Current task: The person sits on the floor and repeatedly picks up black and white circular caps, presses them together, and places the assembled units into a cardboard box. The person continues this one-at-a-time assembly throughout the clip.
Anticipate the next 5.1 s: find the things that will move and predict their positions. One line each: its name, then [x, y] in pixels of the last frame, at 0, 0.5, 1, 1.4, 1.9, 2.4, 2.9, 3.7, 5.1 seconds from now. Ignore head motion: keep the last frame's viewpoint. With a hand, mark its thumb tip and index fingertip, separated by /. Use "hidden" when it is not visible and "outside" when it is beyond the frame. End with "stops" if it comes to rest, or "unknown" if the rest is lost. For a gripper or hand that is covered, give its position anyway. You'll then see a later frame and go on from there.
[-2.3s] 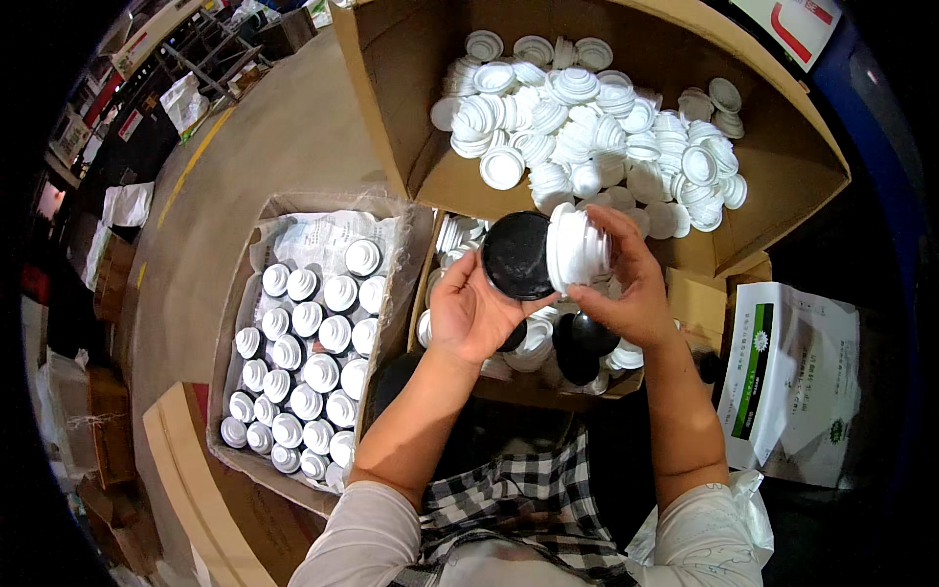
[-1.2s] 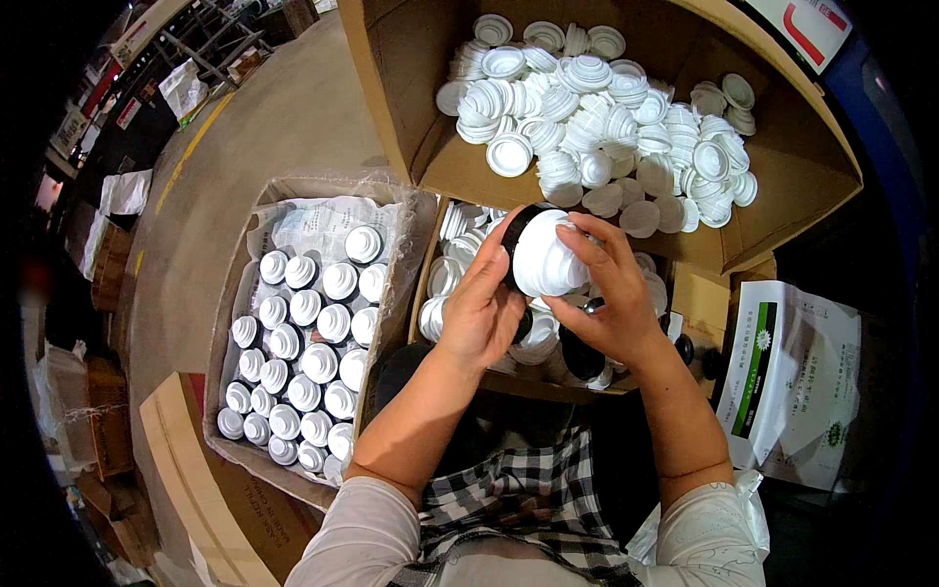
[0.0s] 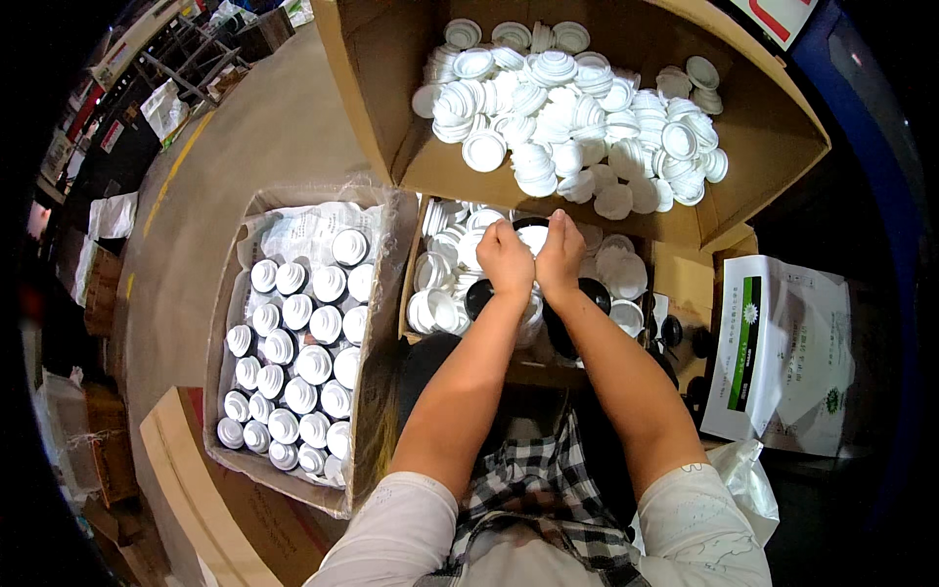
black round cap: [531, 225] [383, 230] [365, 231] stops
white stepped cap: [533, 242] [388, 226] [368, 222] stops
black round cap: [481, 301] [481, 301] [481, 301] [493, 298] [478, 232] [523, 217] [482, 235] [478, 252] [519, 232]
white stepped cap: hidden hidden hidden hidden [551, 206] [562, 215] [558, 237] [517, 267] [526, 256]
left hand: [501, 221]/[515, 238] [356, 235]/[364, 229] [357, 229]/[357, 230] [475, 285]/[459, 278] [429, 221]/[451, 210] [461, 222]/[504, 207] [433, 231]/[496, 214] [464, 233]/[511, 239] [481, 224]/[506, 238]
right hand: [558, 213]/[546, 229] [564, 194]/[535, 203] [611, 179]/[586, 183] [537, 230]/[542, 223] [570, 222]/[561, 185] [570, 230]/[551, 193] [564, 284]/[550, 197] [542, 304]/[519, 235] [555, 224]/[539, 225]

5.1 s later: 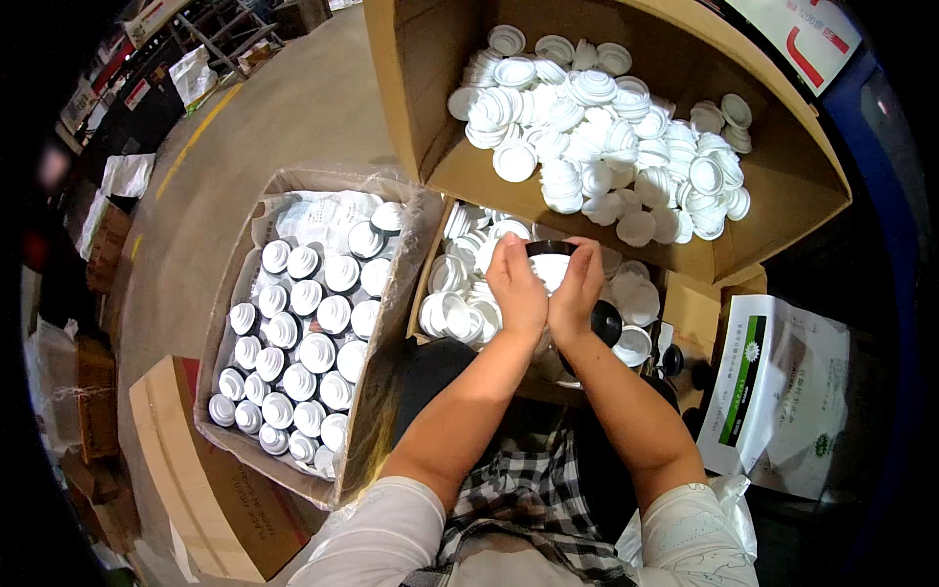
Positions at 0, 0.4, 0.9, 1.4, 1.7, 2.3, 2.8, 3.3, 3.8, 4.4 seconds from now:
black round cap: [384, 226] [384, 226] [384, 226] [390, 226] [393, 227] [399, 227] [402, 236] [391, 243] stops
white stepped cap: [387, 217] [387, 217] [387, 217] [393, 218] [397, 219] [404, 221] [404, 231] [391, 238] stops
black round cap: [549, 249] [555, 238] [494, 187] [348, 213] [356, 233] [361, 219] [361, 219] [361, 219] [381, 220] [372, 219]
white stepped cap: [549, 273] [561, 264] [511, 174] [352, 205] [359, 225] [361, 215] [361, 215] [361, 215] [384, 214] [375, 212]
left hand: [509, 235]/[531, 253] [529, 239]/[539, 250] [497, 268]/[518, 273] [618, 359]/[625, 364] [606, 365]/[610, 360] [615, 372]/[615, 346] [621, 385]/[618, 338] [619, 384]/[616, 339] [614, 384]/[611, 345] [588, 409]/[587, 377]
right hand: [583, 245]/[565, 243] [584, 221]/[571, 228] [490, 211]/[507, 164] [344, 217]/[363, 187] [358, 237]/[365, 205] [410, 237]/[398, 215] [421, 235]/[404, 225] [378, 219]/[364, 211] [402, 216]/[377, 211] [304, 302]/[292, 287]

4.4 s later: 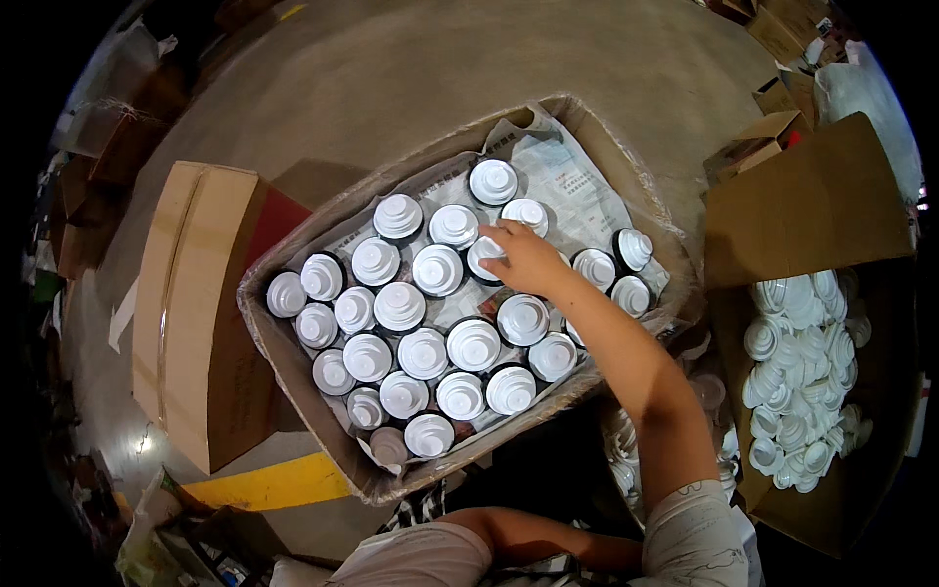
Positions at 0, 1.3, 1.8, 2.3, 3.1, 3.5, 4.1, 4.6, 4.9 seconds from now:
assembled black-and-white cap: [524, 219] [524, 219] [523, 220] [462, 235] stops
assembled black-and-white cap: [553, 274] [553, 274] [553, 274] [553, 274] [553, 274] [553, 274] [530, 245] stops
assembled black-and-white cap: [593, 270] [593, 270] [593, 270] [593, 270] [588, 275] [559, 284] stops
assembled black-and-white cap: [487, 257] [486, 283] stops
left hand: [656, 573]/[659, 535] [662, 550]/[662, 518] [664, 553]/[665, 522] [656, 559]/[658, 531] [642, 575]/[646, 550] [636, 574]/[640, 551] [638, 569]/[641, 548] [637, 562]/[641, 543] [636, 558]/[640, 540]
right hand: [491, 265]/[488, 234] [448, 258]/[452, 247] [524, 235]/[543, 201] [505, 221]/[500, 201] [562, 280]/[567, 243] [541, 298]/[563, 239] [534, 266]/[530, 232] [499, 198]/[516, 178] [493, 212]/[497, 169]

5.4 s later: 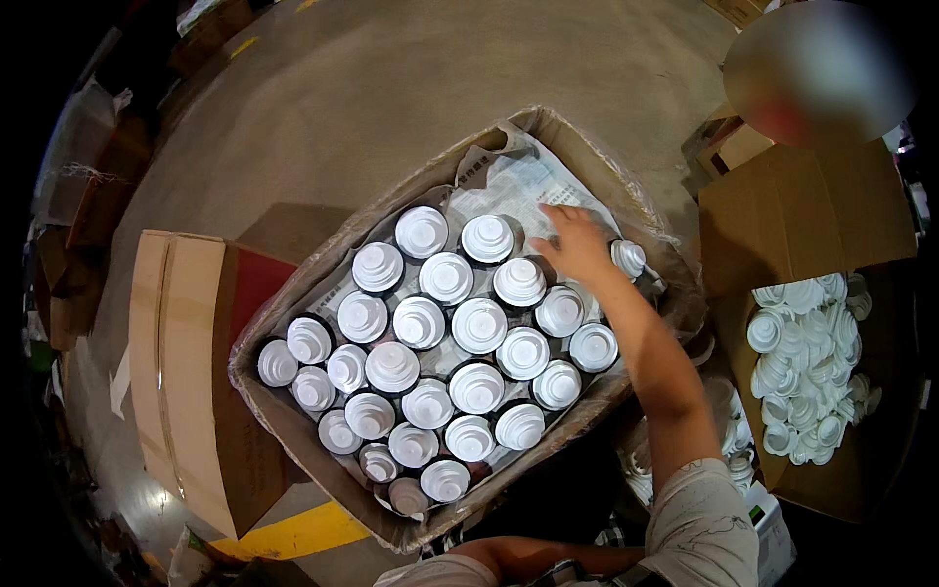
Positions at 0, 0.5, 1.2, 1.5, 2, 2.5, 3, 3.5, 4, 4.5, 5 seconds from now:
black round cap: [621, 263] [594, 248] [473, 196] [478, 189] [469, 204] [477, 206] stops
white stepped cap: [627, 260] [602, 244] [476, 189] [481, 185] [472, 196] stops
black round cap: hidden hidden hidden hidden hidden [710, 496] [710, 496] [720, 492] [748, 490] [751, 479] [751, 483]
white stepped cap: hidden hidden hidden hidden hidden hidden hidden hidden [762, 472] [761, 496] [751, 494]
left hand: [652, 568]/[655, 551] [651, 569]/[654, 554] [649, 565]/[653, 553] [649, 561]/[652, 549] [649, 560]/[653, 550] [712, 573]/[716, 564] [728, 482]/[725, 471] [712, 508]/[739, 478] [757, 465]/[766, 481] [755, 467]/[769, 470] [756, 486]/[768, 479]
right hand: [543, 246]/[545, 210] [608, 261]/[599, 225] [483, 192]/[507, 188] [476, 189]/[503, 177] [476, 206]/[494, 185] [744, 324]/[737, 299] [740, 474]/[746, 464] [712, 466]/[731, 440] [789, 492]/[783, 470] [749, 525]/[794, 506] [738, 525]/[781, 509]

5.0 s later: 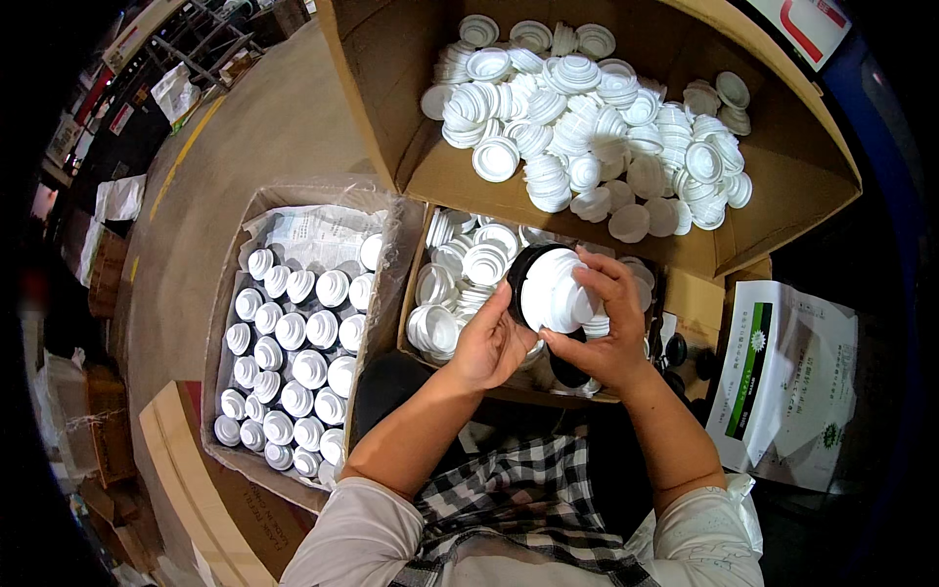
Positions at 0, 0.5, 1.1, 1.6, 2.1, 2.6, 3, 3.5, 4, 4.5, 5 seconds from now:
black round cap: [528, 280] [519, 279] [534, 271] [514, 246] [355, 231] stops
white stepped cap: [559, 291] [547, 288] [534, 294] [526, 258] [358, 223] stops
black round cap: hidden hidden hidden hidden [566, 337] [566, 337] [566, 337] [566, 337] [566, 337] [567, 337] [560, 300]
white stepped cap: hidden hidden hidden hidden hidden hidden [626, 227] [626, 227] [672, 229] [687, 235] [658, 244]
left hand: [502, 278]/[546, 261] [533, 296]/[533, 257] [499, 270]/[522, 281] [478, 248]/[479, 241] [337, 231]/[340, 231] [349, 237]/[344, 233] [349, 241]/[338, 239] [499, 230]/[501, 220] [632, 311]/[624, 264] [573, 306]/[549, 263] [526, 275]/[528, 266]
right hand: [548, 332]/[577, 272] [539, 333]/[561, 273] [568, 266]/[552, 269] [605, 237]/[567, 235] [584, 267]/[551, 273] [711, 236]/[679, 228] [715, 240]/[703, 238] [632, 226]/[640, 220] [677, 245]/[692, 229] [696, 241]/[697, 228] [679, 235]/[666, 218]

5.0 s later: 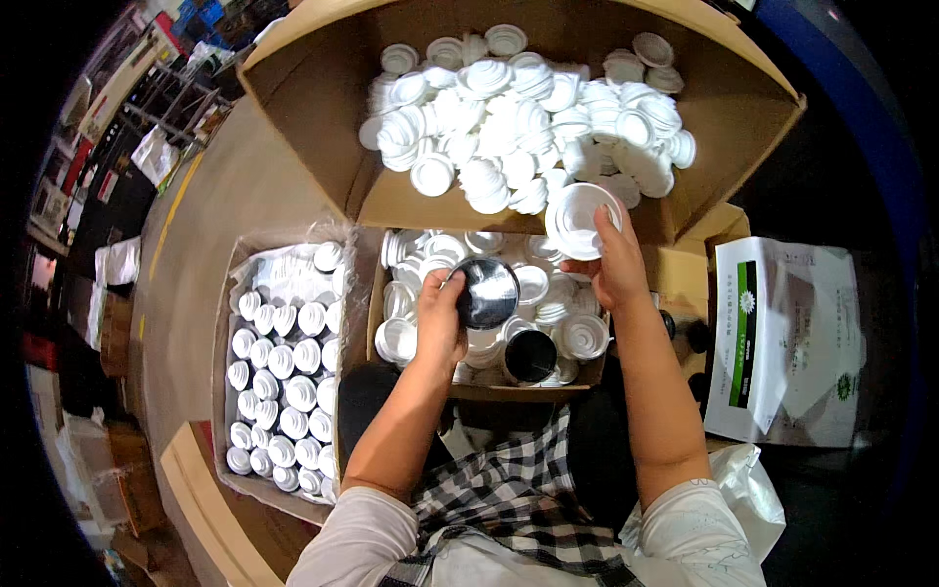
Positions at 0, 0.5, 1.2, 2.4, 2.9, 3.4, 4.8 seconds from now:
black round cap: [483, 292] [453, 270] [425, 262] [455, 265] [454, 266] [446, 275] [302, 291]
white stepped cap: [584, 220] [509, 252] [477, 275] [497, 286] [480, 281] [470, 288] [309, 287]
left hand: [461, 276]/[464, 267] [422, 272]/[464, 250] [425, 280]/[443, 244] [482, 294]/[475, 258] [456, 266]/[464, 274] [423, 262]/[457, 273] [291, 288]/[291, 289]
right hand: [598, 206]/[589, 193] [519, 275]/[511, 220] [468, 313]/[492, 243] [519, 241]/[504, 238] [498, 250]/[492, 268] [485, 257]/[481, 265] [576, 206]/[543, 217]

